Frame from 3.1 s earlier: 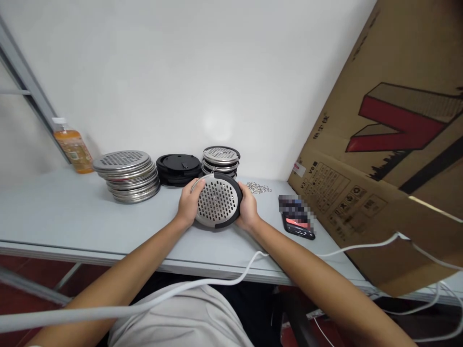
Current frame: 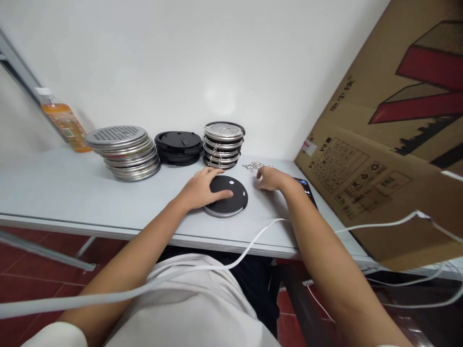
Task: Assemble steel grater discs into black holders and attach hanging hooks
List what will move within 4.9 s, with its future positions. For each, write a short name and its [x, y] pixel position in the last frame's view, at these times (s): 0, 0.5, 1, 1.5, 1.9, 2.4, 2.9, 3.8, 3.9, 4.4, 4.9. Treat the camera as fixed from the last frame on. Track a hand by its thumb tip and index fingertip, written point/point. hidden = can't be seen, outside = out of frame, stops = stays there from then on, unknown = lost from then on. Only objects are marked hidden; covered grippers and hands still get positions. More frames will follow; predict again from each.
black holder with perforated steel disc: [226, 196] [223, 193] [219, 181] [214, 175] [213, 175] [213, 175] [215, 179] [217, 192] stops
small metal hanging hook: hidden hidden [245, 167] [237, 165] [236, 172] [234, 172] [244, 163] [249, 182] stops
left hand: [231, 195]/[225, 174] [227, 196]/[223, 169] [221, 186]/[215, 164] [216, 179]/[208, 160] [216, 179]/[208, 161] [216, 179]/[208, 161] [214, 176]/[208, 163] [213, 178]/[212, 177] [213, 178]/[213, 177] [217, 176]/[218, 176] [248, 183]/[250, 181]
right hand: [261, 191]/[257, 183] [264, 195]/[260, 189] [249, 169]/[250, 172] [241, 168]/[238, 169] [238, 173]/[241, 175] [238, 173]/[239, 179] [247, 156]/[248, 159] [264, 169]/[262, 168] [278, 165]/[274, 164] [276, 173]/[272, 172] [269, 177]/[267, 173]

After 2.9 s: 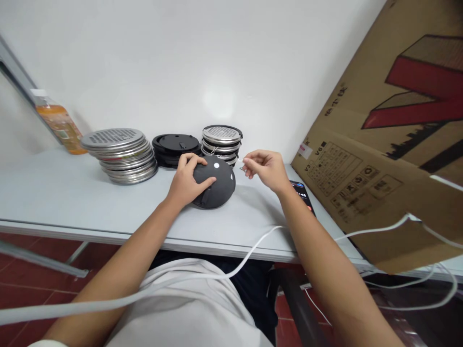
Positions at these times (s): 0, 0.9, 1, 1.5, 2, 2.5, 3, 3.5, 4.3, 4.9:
black holder with perforated steel disc: [213, 182] [214, 195] stops
small metal hanging hook: [242, 167] [247, 185] [247, 185] [247, 185] [248, 184] [250, 189] [244, 171] [226, 170] stops
small metal connecting link: hidden hidden hidden hidden hidden [260, 172] [249, 170] [231, 172] hidden hidden
left hand: [212, 179]/[206, 166] [211, 181]/[211, 180] [211, 181]/[211, 181] [215, 180]/[216, 179] [246, 186]/[248, 184] [243, 191]/[245, 191] [241, 178]/[243, 177] [226, 165]/[225, 171] [228, 170]/[222, 183] [226, 171]/[223, 182]
right hand: [245, 160]/[246, 163] [262, 172]/[260, 172] [276, 168]/[272, 168] [273, 176]/[270, 175] [266, 180]/[265, 176] [264, 176]/[260, 176] [249, 166]/[250, 167] [233, 171]/[233, 170] [227, 177]/[229, 168] [225, 176]/[225, 169]

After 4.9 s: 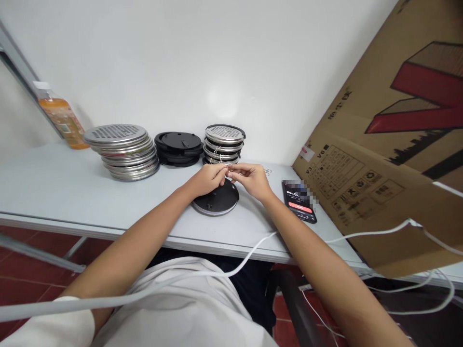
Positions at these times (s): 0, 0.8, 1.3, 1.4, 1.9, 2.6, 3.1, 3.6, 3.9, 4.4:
right hand: [227, 176]/[226, 169] [229, 175]/[230, 164] [229, 172]/[229, 167] [229, 171]/[230, 169] [230, 169]/[229, 170] [227, 169]/[232, 172] [227, 170]/[230, 172] [228, 172]/[230, 175] [228, 174]/[230, 176] [228, 176]/[231, 179]

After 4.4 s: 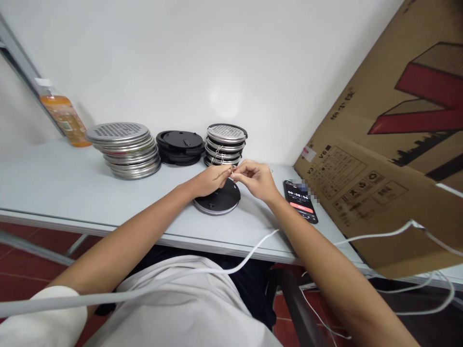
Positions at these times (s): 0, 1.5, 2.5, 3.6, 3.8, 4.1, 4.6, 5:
right hand: [230, 175]/[234, 178] [229, 174]/[232, 176] [229, 172]/[233, 175] [229, 172]/[233, 175] [229, 170]/[232, 174] [229, 169]/[232, 174] [232, 165]/[234, 168] [231, 164]/[235, 167]

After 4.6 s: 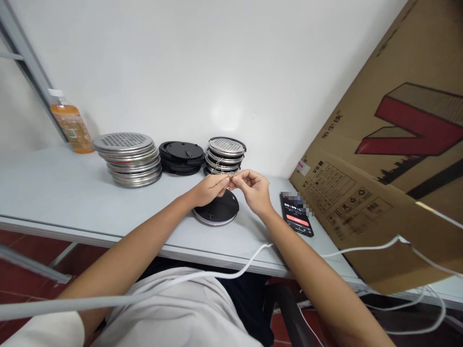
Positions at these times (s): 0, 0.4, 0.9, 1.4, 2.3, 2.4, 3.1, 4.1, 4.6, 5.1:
right hand: [233, 178]/[235, 180] [232, 177]/[235, 179] [231, 178]/[234, 180] [232, 175]/[235, 178] [233, 175]/[235, 179] [233, 175]/[235, 179] [233, 176]/[236, 180] [231, 185]/[226, 188] [231, 186]/[230, 195] [232, 185]/[235, 196]

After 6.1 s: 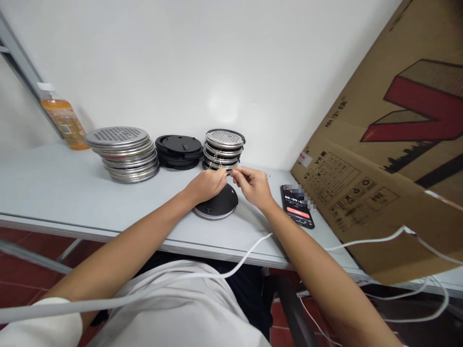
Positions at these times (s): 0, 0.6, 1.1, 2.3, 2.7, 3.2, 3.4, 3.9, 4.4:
black holder with perforated steel disc: [215, 200] [215, 200] [215, 200] [215, 200] [216, 199] [201, 205] [196, 206] stops
small metal hanging hook: [229, 173] [232, 170] [228, 173] [228, 172] [237, 170] [230, 174] [227, 180] [224, 184] [219, 193]
left hand: [225, 175]/[223, 181] [227, 177]/[222, 186] [228, 178]/[221, 186] [235, 183]/[227, 181] [215, 207]/[228, 198] [210, 218]/[213, 203] [215, 211]/[207, 199] [200, 187]/[205, 187] [209, 209]/[214, 206]
right hand: [234, 171]/[232, 180] [238, 167]/[235, 166] [230, 177]/[229, 173] [228, 176]/[227, 175] [241, 163]/[240, 169] [228, 178]/[230, 173] [225, 182]/[226, 176] [223, 189]/[222, 183] [219, 195]/[220, 190]

